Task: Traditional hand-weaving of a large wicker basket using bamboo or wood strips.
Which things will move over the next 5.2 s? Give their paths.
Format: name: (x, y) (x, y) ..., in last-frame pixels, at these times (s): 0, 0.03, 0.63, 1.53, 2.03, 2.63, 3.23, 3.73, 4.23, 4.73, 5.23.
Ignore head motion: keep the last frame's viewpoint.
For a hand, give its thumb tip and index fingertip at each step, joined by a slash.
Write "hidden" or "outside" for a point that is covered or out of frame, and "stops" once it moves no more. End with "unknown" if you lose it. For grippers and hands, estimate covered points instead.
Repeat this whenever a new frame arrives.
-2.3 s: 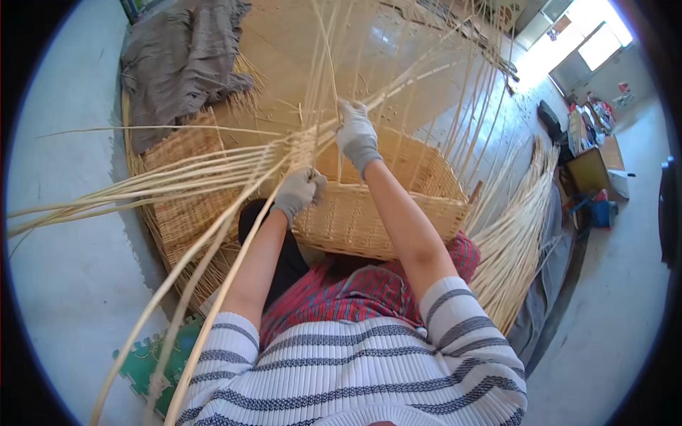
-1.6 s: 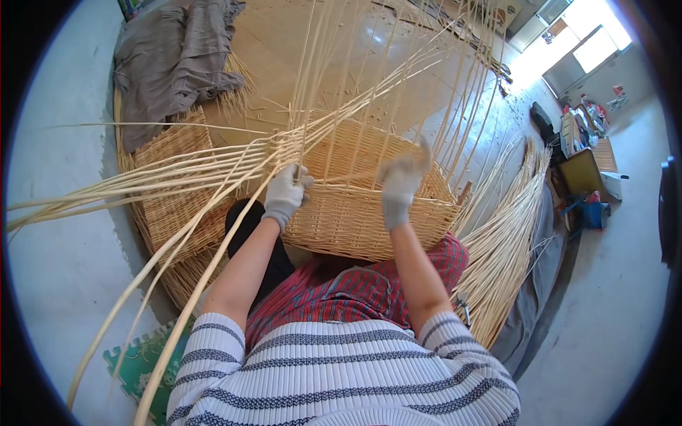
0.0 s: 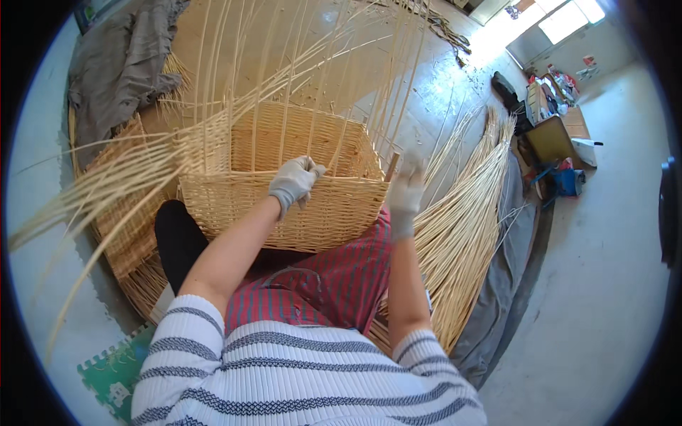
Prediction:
long thin wicker strip: (339, 154) (353, 147) (420, 192) (401, 142) (426, 180) (431, 175) (441, 176) stops
long thin wicker strip: hidden hidden hidden hidden hidden hidden hidden (138, 245) (266, 180) (340, 181) (327, 189)
left hand: (329, 171)/(320, 177) (332, 171)/(324, 178) (336, 166)/(326, 170) (368, 176)/(365, 179) (376, 204)/(379, 184) (386, 196)/(394, 182) (195, 210)/(193, 207) (162, 216)/(159, 196) (123, 150)/(129, 130) (210, 188)/(187, 174) (224, 180)/(201, 163)
right hand: (388, 167)/(398, 144) (399, 187)/(410, 167) (405, 182)/(399, 177) (402, 129)/(403, 122) (423, 169)/(409, 169) (412, 164)/(404, 169) (369, 222)/(372, 215) (134, 293)/(127, 270) (263, 183)/(265, 204) (294, 175)/(295, 168) (276, 176)/(278, 171)

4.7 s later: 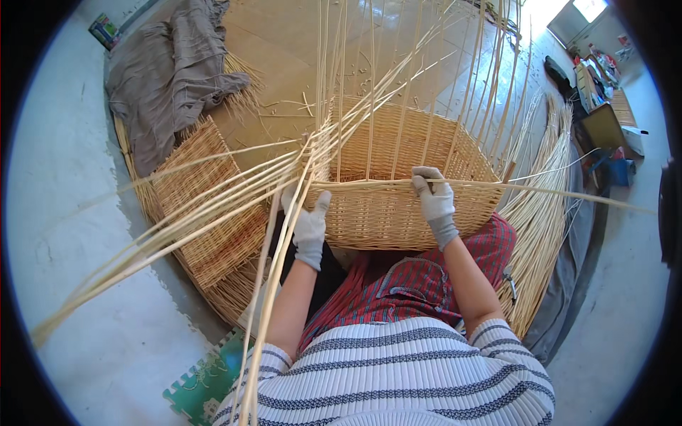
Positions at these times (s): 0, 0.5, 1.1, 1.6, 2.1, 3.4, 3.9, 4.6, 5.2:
long thin wicker strip: (458, 183) (451, 194) (416, 180) (477, 189) (486, 170) (504, 190) (499, 140) (497, 174) (511, 191)
left hand: (328, 194)/(294, 179) (337, 184)/(303, 166) (329, 173)/(328, 177) (373, 178)/(368, 177) (383, 163)/(372, 171) (426, 146)/(407, 138) (453, 169)/(446, 179) (467, 166)/(456, 179) (457, 178)/(449, 177)
right hand: (414, 177)/(413, 171) (407, 181)/(407, 176) (416, 168)/(416, 158) (433, 178)/(437, 175) (459, 166)/(454, 162) (486, 180)/(485, 175) (491, 120)/(500, 99) (465, 160)/(477, 142) (486, 198)/(489, 185)

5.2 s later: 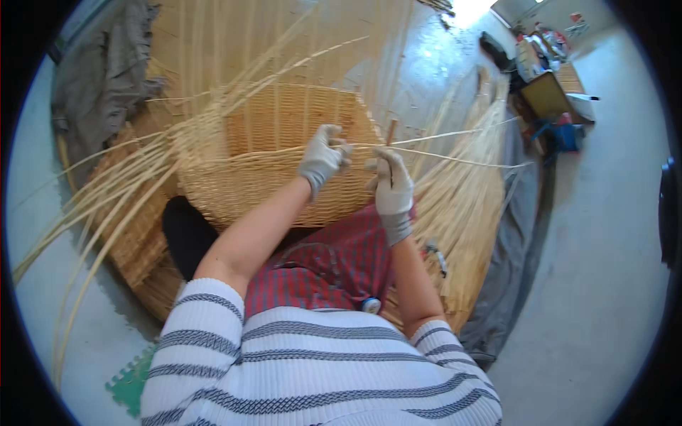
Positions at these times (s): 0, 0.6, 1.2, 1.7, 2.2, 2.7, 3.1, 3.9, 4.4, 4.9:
large unfinished wicker basket: (277, 157) (285, 151) (284, 155) (293, 155) (287, 156) (299, 155) (289, 155) (288, 155) (292, 154) (295, 153)
long thin wicker strip: (400, 149) (437, 148) (437, 148) (437, 148) (437, 148) (437, 148) hidden hidden hidden hidden
long thin wicker strip: hidden (211, 117) (201, 87) (188, 89) (321, 173) (253, 47) (329, 148) (370, 153) (352, 89) (444, 170)
left hand: (352, 147)/(344, 147) (176, 173)/(183, 166) (197, 185)/(187, 160) (206, 191)/(193, 169) (219, 176)/(221, 160) (248, 145)/(250, 156) (251, 141)/(243, 152) (291, 145)/(287, 150) (336, 141)/(329, 150) (370, 138)/(366, 129)
right hand: (383, 164)/(388, 150) (207, 148)/(218, 129) (204, 94)/(196, 120) (189, 91)/(180, 103) (309, 167)/(304, 166) (249, 77)/(243, 48) (307, 144)/(305, 140) (371, 140)/(369, 131) (352, 86)/(363, 57) (432, 163)/(434, 158)

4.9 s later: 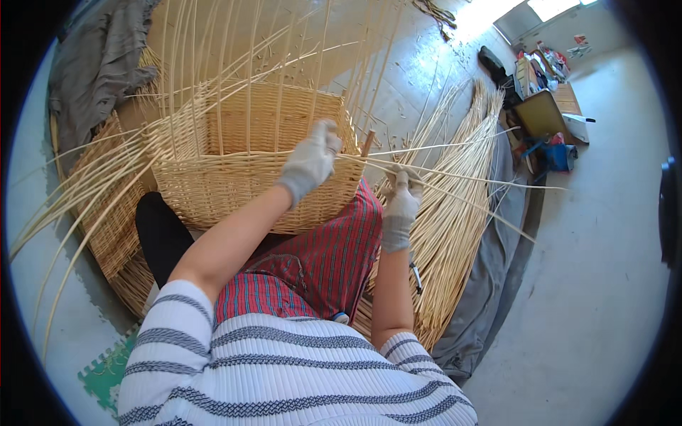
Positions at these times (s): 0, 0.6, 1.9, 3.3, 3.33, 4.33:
large unfinished wicker basket: (258, 158) (257, 157) (259, 161) (242, 150) (242, 150) (242, 170)
long thin wicker strip: (416, 180) (399, 164) hidden hidden hidden hidden
left hand: (337, 144)/(334, 134) (355, 175)/(368, 139) (234, 187)/(240, 179) (151, 186)/(142, 175) (160, 182)/(149, 171) (178, 188)/(162, 166)
right hand: (403, 172)/(405, 167) (418, 148)/(418, 143) (370, 142)/(387, 138) (260, 147)/(256, 146) (263, 149)/(261, 146) (254, 154)/(261, 153)

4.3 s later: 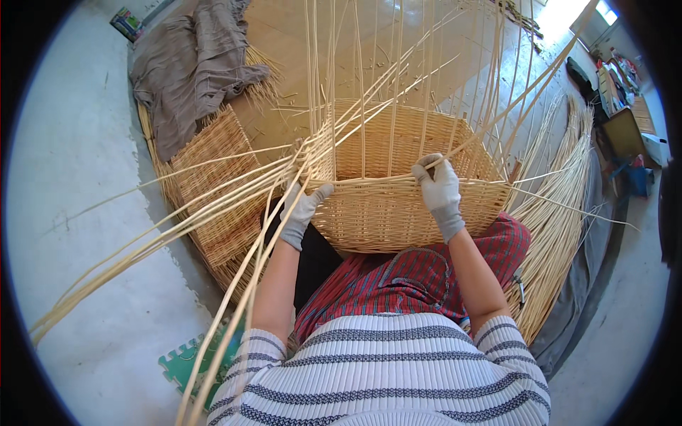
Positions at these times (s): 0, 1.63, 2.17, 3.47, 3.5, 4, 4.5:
long thin wicker strip: (448, 157) (334, 75) (467, 183) (464, 143) (462, 141) (545, 206) (553, 210)
left hand: (334, 187)/(308, 163) (314, 171)/(302, 164) (364, 168)/(361, 162) (428, 172)/(421, 184) (426, 172)/(419, 182) (453, 166)/(451, 160) (471, 175)/(462, 184)
right hand: (415, 165)/(421, 165) (335, 72)/(334, 61) (447, 175)/(448, 172) (451, 109)/(457, 86) (452, 110)/(459, 86) (521, 191)/(523, 189) (526, 193)/(540, 183)

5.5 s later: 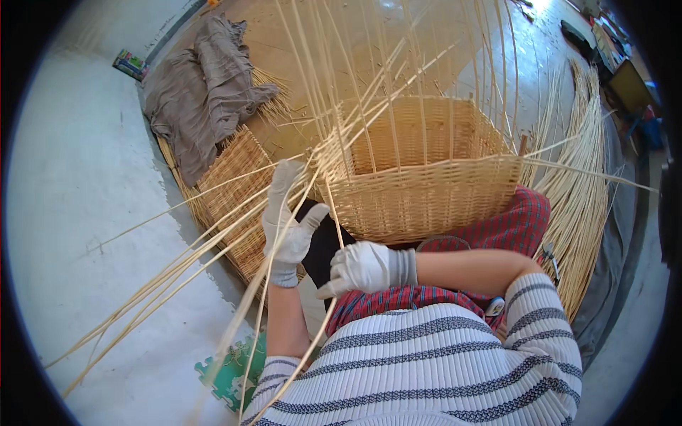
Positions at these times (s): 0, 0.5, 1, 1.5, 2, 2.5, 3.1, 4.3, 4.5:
large unfinished wicker basket: (416, 167) (413, 166) (407, 168) (413, 169) (419, 168) (416, 169) (416, 167) (432, 163) (421, 165)
long thin wicker strip: (341, 272) (448, 146) (396, 124) (466, 157) (402, 89) (492, 160) (474, 102) (569, 123) (573, 139)
left hand: (311, 200)/(290, 172) (349, 190)/(343, 171) (361, 164)/(362, 165) (372, 160)/(366, 177) (409, 157)/(404, 171) (413, 139)/(387, 141) (451, 150)/(444, 164) (503, 157)/(498, 137) (502, 183)/(509, 147)
right hand: (333, 284)/(315, 289) (424, 148)/(427, 146) (386, 110)/(387, 90) (448, 156)/(441, 157) (410, 86)/(402, 57) (483, 153)/(479, 149) (484, 97)/(480, 76) (557, 123)/(559, 114) (565, 143)/(568, 132)

